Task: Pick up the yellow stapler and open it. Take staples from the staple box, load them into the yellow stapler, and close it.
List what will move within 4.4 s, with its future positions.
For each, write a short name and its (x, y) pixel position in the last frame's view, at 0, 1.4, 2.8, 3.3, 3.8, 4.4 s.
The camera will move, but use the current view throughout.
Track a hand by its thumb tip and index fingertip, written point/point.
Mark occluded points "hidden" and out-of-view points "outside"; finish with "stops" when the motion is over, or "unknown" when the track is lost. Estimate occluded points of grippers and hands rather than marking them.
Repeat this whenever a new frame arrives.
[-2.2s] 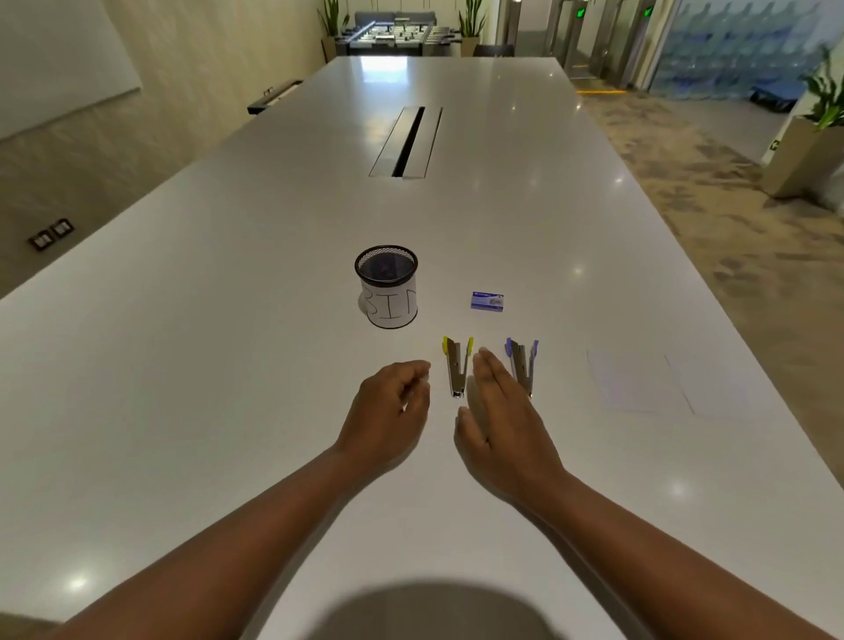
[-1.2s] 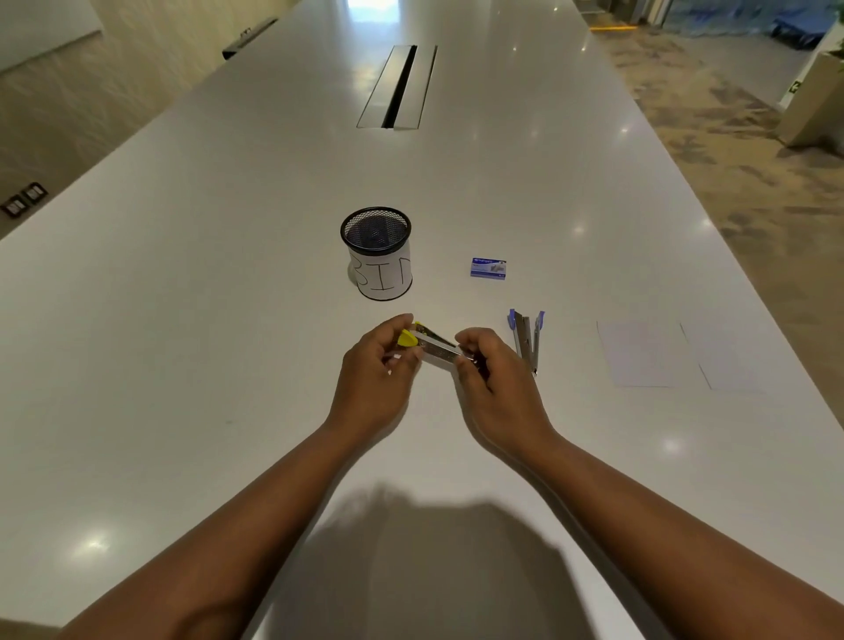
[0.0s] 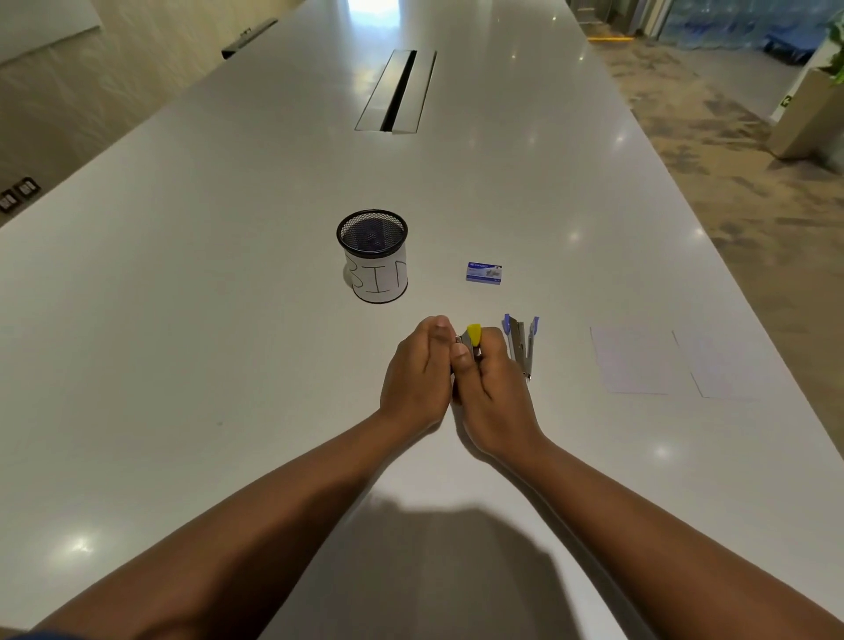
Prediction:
yellow stapler: (467, 346) (463, 359) (459, 399) (460, 397) (462, 398) (462, 406)
left hand: (442, 318)/(453, 350) (436, 326)/(447, 326) (442, 328)/(451, 327) (438, 330)/(450, 328) (451, 329)/(453, 340) (450, 327)/(452, 328)
right hand: (460, 341)/(460, 355) (457, 368)/(472, 370) (442, 381)/(449, 349) (441, 387)/(440, 332) (447, 387)/(457, 356) (449, 379)/(455, 345)

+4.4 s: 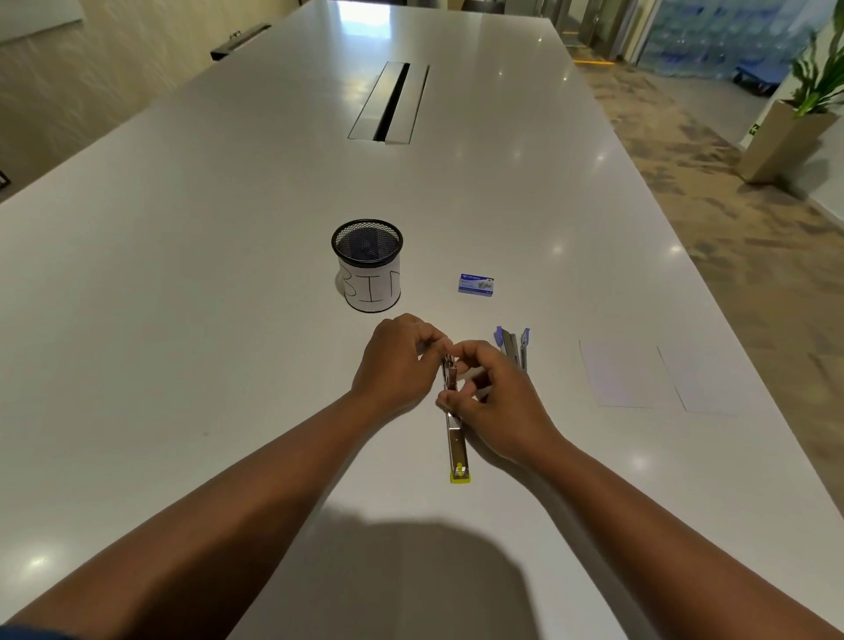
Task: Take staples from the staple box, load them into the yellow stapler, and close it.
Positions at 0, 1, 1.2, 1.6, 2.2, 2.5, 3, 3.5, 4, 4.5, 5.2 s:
small strip of staples: hidden hidden hidden hidden hidden hidden hidden (492, 291) (480, 318) stops
left hand: (444, 337)/(445, 339) (480, 292)/(478, 273) (475, 292)/(475, 279) stops
right hand: (443, 390)/(449, 356) (487, 295)/(488, 272) (486, 298)/(486, 277) (494, 297)/(490, 290) (504, 286)/(493, 285) (493, 287)/(487, 286) (488, 292)/(490, 288) (492, 293)/(493, 281) (503, 283)/(499, 277) (500, 289)/(502, 297) (502, 291)/(498, 294)

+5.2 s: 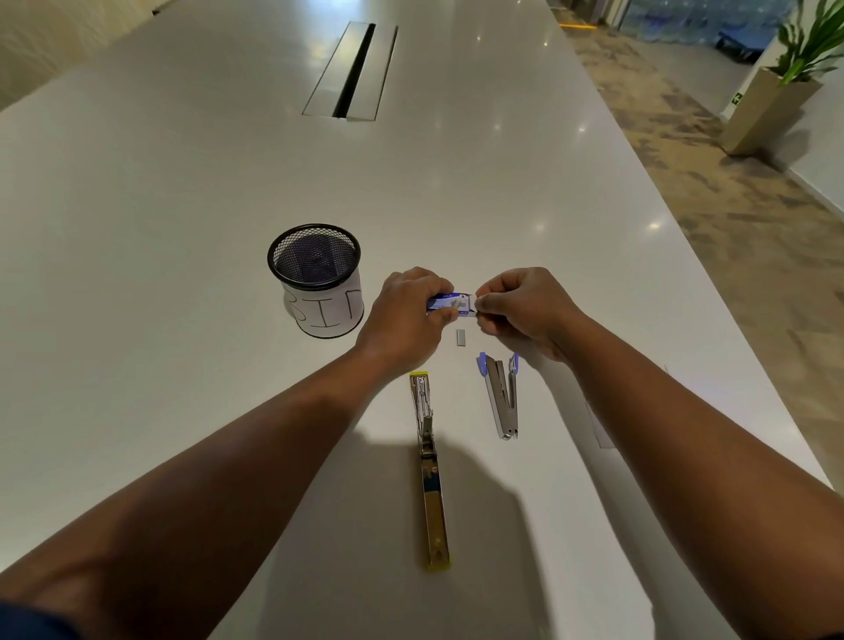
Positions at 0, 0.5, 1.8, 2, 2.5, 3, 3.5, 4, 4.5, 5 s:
left hand: (450, 305)/(450, 288) (451, 306)/(451, 290) (432, 310)/(438, 292) (431, 321)/(437, 313) (423, 368)/(427, 356) (414, 387)/(420, 385) (419, 393)/(427, 397) (420, 392)/(427, 395) (420, 396)/(431, 402) (422, 402)/(431, 408)
right hand: (485, 306)/(482, 308) (482, 307)/(480, 307) (471, 357)/(469, 343) (452, 350)/(451, 336) (452, 384)/(439, 369) (419, 438)/(424, 435) stops

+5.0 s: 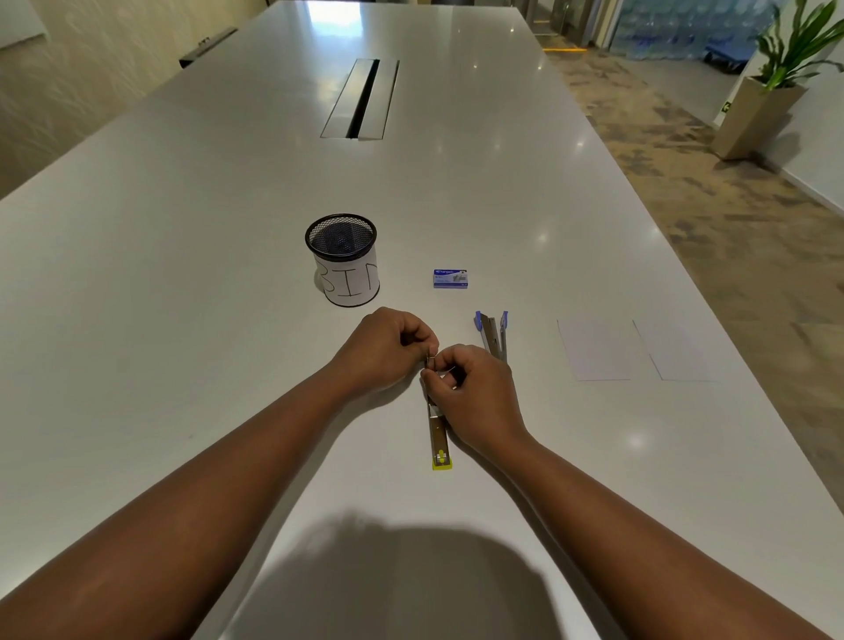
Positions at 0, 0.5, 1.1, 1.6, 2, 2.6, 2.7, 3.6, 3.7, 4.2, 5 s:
yellow stapler: (434, 405) (434, 403) (434, 404) (433, 403) (434, 400) (436, 392) (438, 395) (431, 365) (430, 366) (422, 348) (425, 378)
left hand: (428, 347)/(436, 351) (426, 360)/(427, 341) (421, 349)/(426, 339) (417, 345)/(421, 342) (418, 346)/(422, 344) (425, 344)/(424, 337) (426, 340)/(425, 333) (404, 317)/(398, 312) (403, 317)/(397, 313) (417, 349)/(428, 321) (412, 317)/(416, 356)
right hand: (428, 372)/(433, 374) (429, 374)/(432, 376) (428, 372)/(433, 376) (427, 374)/(423, 359) (430, 371)/(433, 384) (414, 385)/(435, 335) (421, 395)/(434, 340) (443, 391)/(447, 368) (441, 387)/(448, 366) (427, 373)/(432, 332) (412, 382)/(426, 383)

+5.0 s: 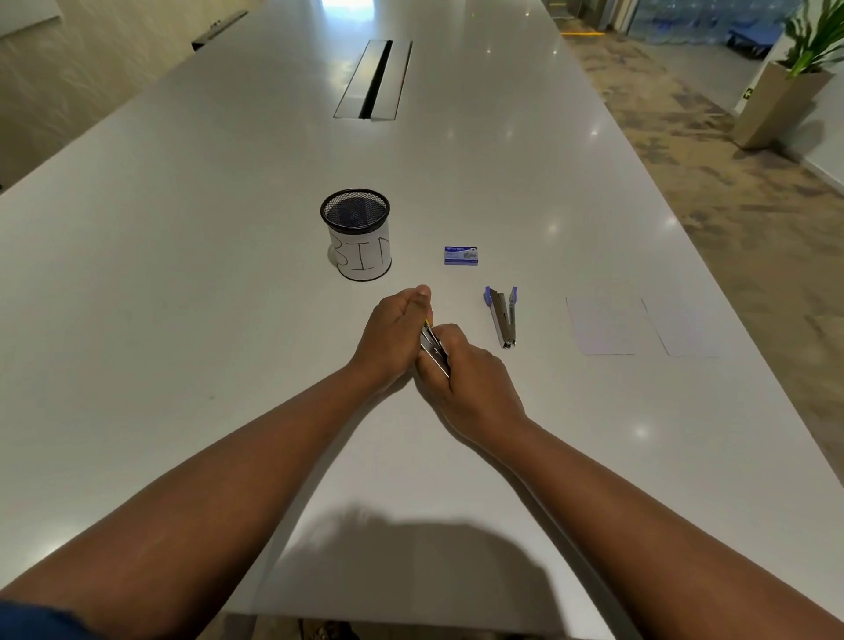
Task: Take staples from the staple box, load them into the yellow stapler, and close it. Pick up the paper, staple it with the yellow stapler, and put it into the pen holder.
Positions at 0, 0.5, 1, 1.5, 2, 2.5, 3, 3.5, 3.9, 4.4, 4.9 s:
yellow stapler: (434, 348) (434, 348) (553, 321) (686, 331) (681, 331) (574, 297) (495, 309) (481, 318) (496, 318) (472, 332) (455, 340)
small white paper sheet: (601, 325) (601, 325) (601, 325) (605, 319) (610, 318) (506, 298) (440, 321) (422, 311) (437, 332) (431, 329) (431, 333)
left hand: (423, 288)/(427, 325) (422, 287)/(426, 325) (509, 282)/(518, 292) (616, 347)/(589, 312) (608, 337)/(602, 297) (493, 311)/(492, 301) (426, 293)/(435, 291) (427, 314)/(419, 289) (421, 321)/(416, 308) (440, 306)/(438, 307) (427, 305)/(442, 303)
right hand: (422, 349)/(436, 352) (422, 348)/(436, 349) (552, 343)/(570, 339) (650, 343)/(670, 353) (647, 330)/(656, 342) (537, 288)/(528, 298) (474, 321)/(478, 307) (452, 325)/(455, 335) (462, 330)/(465, 334) (456, 333)/(453, 319) (446, 342)/(443, 313)

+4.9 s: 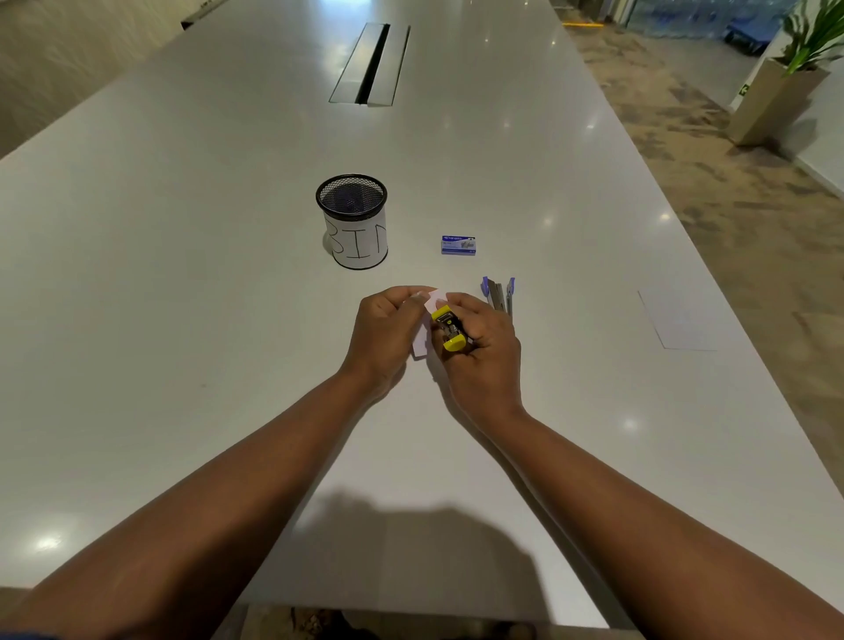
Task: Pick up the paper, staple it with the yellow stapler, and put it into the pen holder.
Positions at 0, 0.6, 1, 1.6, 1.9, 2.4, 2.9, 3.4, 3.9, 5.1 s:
yellow stapler: (452, 330) (466, 319) (484, 316) (487, 313) (484, 312) (486, 313) (480, 312) (470, 320) (464, 321) (498, 314)
small white paper sheet: (427, 323) (429, 327) (434, 328) (435, 329) (434, 331) (436, 336) (433, 334) (430, 331) (425, 319) (445, 329)
left hand: (424, 295)/(439, 292) (428, 306)/(438, 290) (431, 306)/(427, 292) (429, 305)/(433, 297) (428, 305)/(434, 297) (440, 308)/(442, 305) (434, 306)/(433, 307) (425, 298)/(424, 301) (415, 292)/(414, 295) (436, 296)/(446, 308)
right hand: (442, 333)/(440, 303) (441, 314)/(447, 288) (455, 314)/(457, 297) (456, 316)/(456, 306) (454, 313)/(451, 312) (459, 313)/(457, 326) (454, 307)/(458, 339) (445, 320)/(454, 347) (440, 320)/(451, 354) (470, 311)/(472, 338)

